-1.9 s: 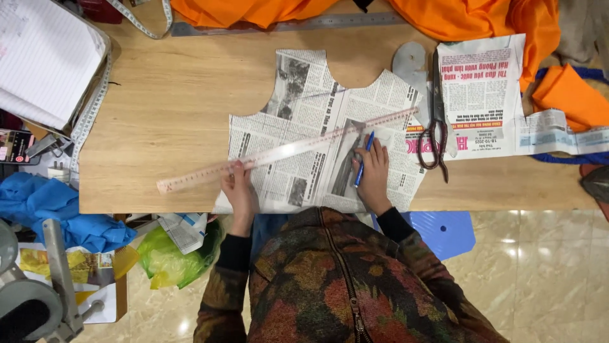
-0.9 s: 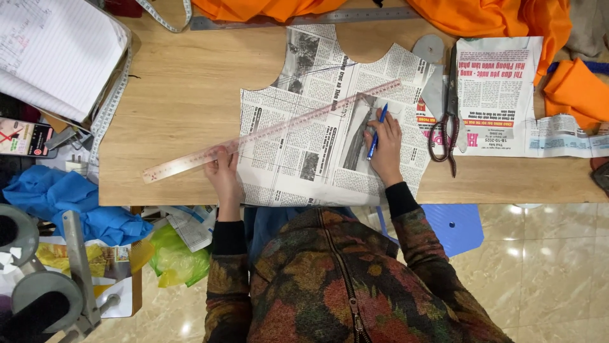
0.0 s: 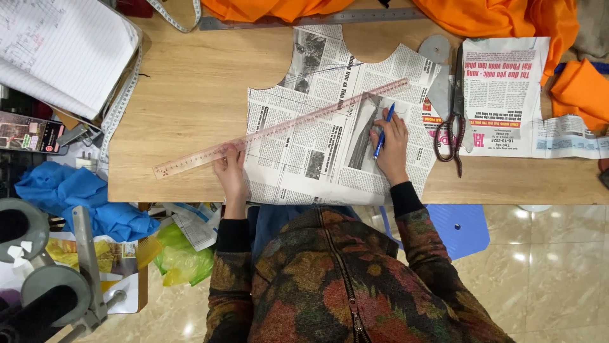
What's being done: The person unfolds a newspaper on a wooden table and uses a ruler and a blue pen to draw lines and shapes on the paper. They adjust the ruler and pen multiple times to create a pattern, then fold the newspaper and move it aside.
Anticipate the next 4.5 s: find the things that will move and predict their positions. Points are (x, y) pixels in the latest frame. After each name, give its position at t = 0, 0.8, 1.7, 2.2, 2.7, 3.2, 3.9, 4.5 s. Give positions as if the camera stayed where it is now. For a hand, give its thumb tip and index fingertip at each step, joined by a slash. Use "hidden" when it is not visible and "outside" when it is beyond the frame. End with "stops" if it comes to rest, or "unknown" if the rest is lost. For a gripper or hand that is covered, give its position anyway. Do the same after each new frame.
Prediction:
clear plastic ruler with red markings: (281, 128) (282, 127) (282, 113) stops
blue pen: (383, 131) (384, 130) (404, 123) (486, 119) (403, 142) (399, 125) (405, 129) (361, 103)
newspaper bodice pattern: (341, 127) (341, 127) (338, 130) (348, 121) (346, 127) (333, 128) (345, 126) (328, 126)
left hand: (231, 145)/(227, 140) (232, 144)/(231, 142) (344, 175)/(341, 145) (396, 167)/(391, 141) (363, 164)/(355, 154) (286, 175)/(276, 165) (307, 163)/(292, 136) (306, 184)/(283, 159)
right hand: (369, 130)/(374, 124) (370, 130)/(375, 124) (403, 123)/(402, 107) (484, 127)/(488, 105) (403, 149)/(394, 138) (390, 126)/(389, 117) (395, 130)/(397, 121) (352, 108)/(351, 97)

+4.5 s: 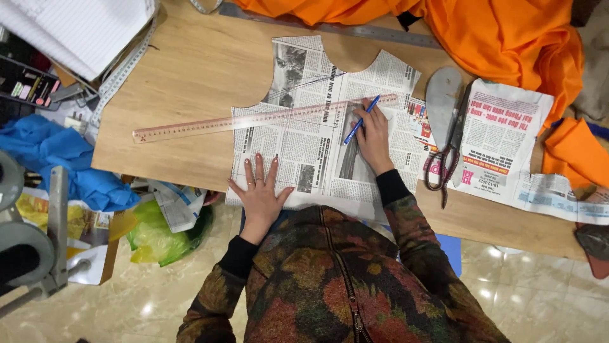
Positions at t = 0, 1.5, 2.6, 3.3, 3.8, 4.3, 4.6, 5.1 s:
clear plastic ruler with red markings: (265, 118) (265, 118) (284, 118) (274, 137) (266, 128) (258, 106) (255, 102) (252, 99)
blue pen: (362, 119) (364, 121) (378, 116) (374, 104) (420, 75) (407, 74) (401, 71) (395, 68)
left hand: (293, 187)/(275, 159) (304, 203)/(292, 156) (303, 200)/(299, 151) (227, 150)/(222, 136) (220, 140)/(211, 134) (217, 111)/(206, 105) (213, 105)/(204, 98) (213, 99)/(205, 92)
right hand: (352, 122)/(353, 111) (354, 123)/(355, 114) (356, 128)/(371, 114) (350, 114)/(366, 107) (417, 66)/(412, 66) (408, 66)/(401, 68) (400, 63)/(398, 67) (391, 63)/(389, 69)

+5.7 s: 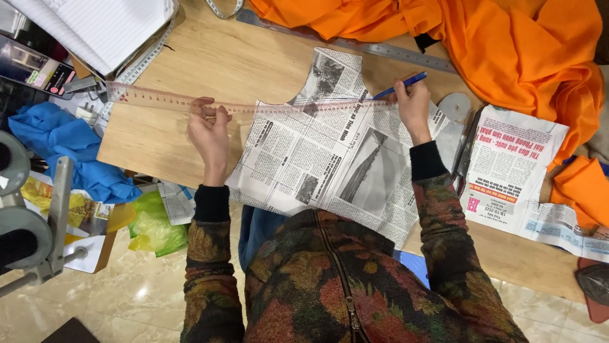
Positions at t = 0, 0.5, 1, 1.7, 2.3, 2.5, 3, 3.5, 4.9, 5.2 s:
clear plastic ruler with red markings: (259, 109) (261, 115) (263, 120) (261, 121) (257, 117) (254, 113) (256, 110) (257, 115) (259, 124) (260, 125)
blue pen: (400, 86) (377, 88) (360, 90) (357, 87) (407, 87) (405, 90) (387, 93) (365, 91) (295, 100) (284, 102)
left hand: (221, 109)/(214, 100) (221, 119)/(214, 111) (221, 125)/(213, 119) (222, 129)/(216, 131) (216, 117)/(204, 113) (212, 113)/(201, 108) (213, 110)/(205, 104) (216, 118)/(207, 111) (223, 134)/(223, 145) (223, 136)/(221, 148)
right hand: (394, 81)/(392, 86) (371, 85)/(371, 87) (354, 85)/(354, 88) (351, 83)/(351, 88) (404, 82)/(402, 87) (403, 85)/(400, 91) (382, 89)/(382, 92) (359, 86)/(361, 90) (286, 103)/(289, 103) (274, 104)/(277, 106)

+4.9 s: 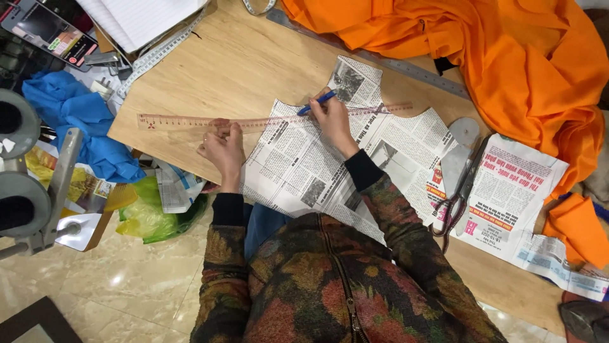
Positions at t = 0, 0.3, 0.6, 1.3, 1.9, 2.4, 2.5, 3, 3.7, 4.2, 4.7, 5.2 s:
clear plastic ruler with red markings: (276, 121) (276, 122) (274, 123) (312, 171) (316, 172) (313, 168) (315, 163) (316, 161) stops
blue pen: (317, 102) (305, 103) (277, 110) (385, 178) (380, 178) (374, 170) stops
newspaper bodice pattern: (343, 162) (343, 162) (343, 162) (343, 162) (341, 155) (334, 151) stops
left hand: (240, 126)/(237, 137) (238, 128)/(235, 140) (238, 128)/(235, 136) (275, 160)/(272, 155) (296, 198)/(297, 172) (280, 199)/(281, 181) (279, 191)/(279, 179) (303, 181)/(305, 174) (305, 177)/(308, 173) stops
right hand: (307, 103)/(310, 105) (296, 103)/(298, 105) (269, 113)/(272, 112) (356, 187)/(369, 178) (355, 183)/(367, 179) (350, 176)/(364, 173) (352, 174)/(365, 172) stops

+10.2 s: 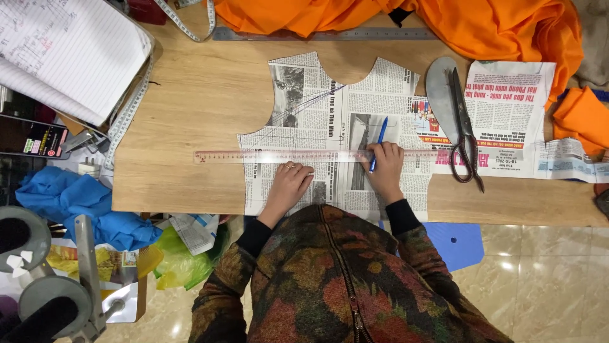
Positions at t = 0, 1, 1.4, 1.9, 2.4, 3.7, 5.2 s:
clear plastic ruler with red markings: (317, 156) (292, 155) (276, 134) (271, 130) (270, 129) (277, 134) (274, 139)
blue pen: (378, 144) (380, 118) (408, 69) (380, 61) (371, 65) (364, 70) (335, 81)
left hand: (311, 177)/(313, 172) (253, 163)/(251, 158) (234, 148)/(229, 143) (240, 145)/(230, 142) (240, 141)/(230, 139) (249, 151)/(240, 151) (250, 162)/(242, 164)
right hand: (357, 156)/(368, 149) (369, 125)/(368, 114) (408, 67)/(399, 63) (371, 59)/(370, 60) (362, 65)/(361, 66) (354, 72)/(355, 75) (325, 81)/(325, 83)

